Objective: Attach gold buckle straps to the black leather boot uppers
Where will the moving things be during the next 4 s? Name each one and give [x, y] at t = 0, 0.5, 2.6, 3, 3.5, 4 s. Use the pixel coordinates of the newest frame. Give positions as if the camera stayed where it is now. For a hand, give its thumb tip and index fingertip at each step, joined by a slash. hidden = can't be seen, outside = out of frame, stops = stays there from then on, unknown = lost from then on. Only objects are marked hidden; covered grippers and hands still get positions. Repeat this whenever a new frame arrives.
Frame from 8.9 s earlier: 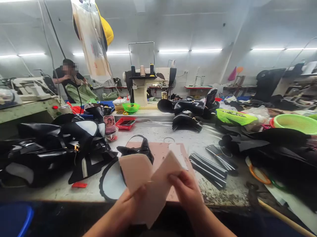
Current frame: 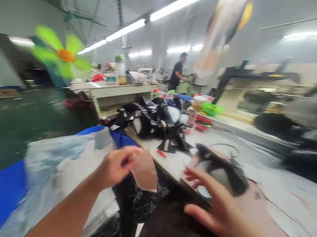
black leather boot upper: [220, 172] [220, 172] [220, 162] [231, 164] [233, 167] [232, 163]
white heel stiffener sheet: [145, 171] outside [226, 181] hidden hidden hidden
left hand: [136, 160]/[140, 151] [281, 201]/[255, 193] [257, 208]/[244, 196] [237, 205]/[238, 190] [238, 216]/[229, 185] [233, 211]/[226, 186]
right hand: [183, 201]/[183, 171] outside [243, 186]/[234, 180] [249, 188]/[235, 169] [251, 185]/[239, 171] [248, 191]/[237, 176]

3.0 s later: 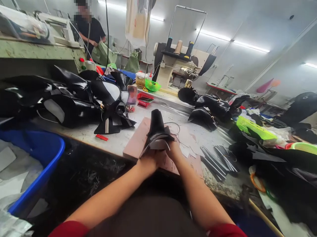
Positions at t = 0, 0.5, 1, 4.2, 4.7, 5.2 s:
black leather boot upper: [157, 134] [158, 135] [158, 133] hidden hidden [176, 131]
left hand: [160, 160]/[161, 150] [160, 167]/[156, 150] [158, 166]/[154, 150] unknown

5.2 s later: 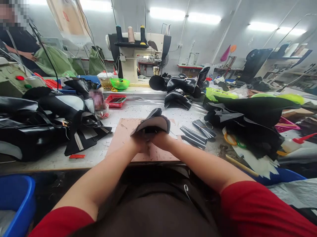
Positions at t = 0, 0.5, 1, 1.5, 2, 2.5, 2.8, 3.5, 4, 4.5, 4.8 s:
black leather boot upper: [153, 124] [132, 148] [129, 153] [127, 151] [127, 153] [127, 153] [128, 158] [130, 167] [137, 171] [139, 132] [146, 138]
left hand: [151, 143]/[149, 136] [136, 156]/[140, 148] [138, 161]/[139, 152] [138, 165]/[138, 155] [141, 166]/[140, 162] [137, 164]/[140, 163] [137, 167]/[132, 178] [135, 172]/[137, 180] [131, 162]/[136, 158] [133, 138]/[140, 135] [138, 143]/[145, 141]
right hand: [150, 140]/[148, 140] [144, 140]/[144, 136] [138, 151]/[146, 155] [137, 161]/[143, 156] [139, 162]/[148, 162] [139, 158]/[146, 159] [146, 151]/[155, 152] [140, 162]/[146, 162] [137, 154]/[142, 149] [152, 123]/[146, 119] [153, 115]/[158, 114]

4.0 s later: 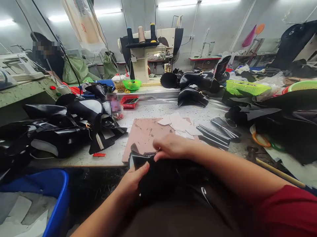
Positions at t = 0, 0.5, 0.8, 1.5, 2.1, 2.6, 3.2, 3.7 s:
black leather boot upper: [156, 172] [156, 133] [164, 139] [143, 125] [142, 123] [143, 127] [148, 153] [153, 157]
left hand: [150, 163]/[154, 159] [151, 140]/[157, 137] [157, 145]/[162, 143] [145, 138]/[150, 133] [146, 137]/[149, 129] [168, 160]/[169, 137] [149, 152]/[155, 146] [140, 164]/[155, 155]
right hand: [155, 155]/[159, 150] [169, 124]/[162, 120] [171, 116]/[175, 114] [165, 145]/[160, 124] [159, 139]/[160, 119] [170, 127]/[160, 119] [173, 141]/[165, 138] [178, 146]/[174, 147]

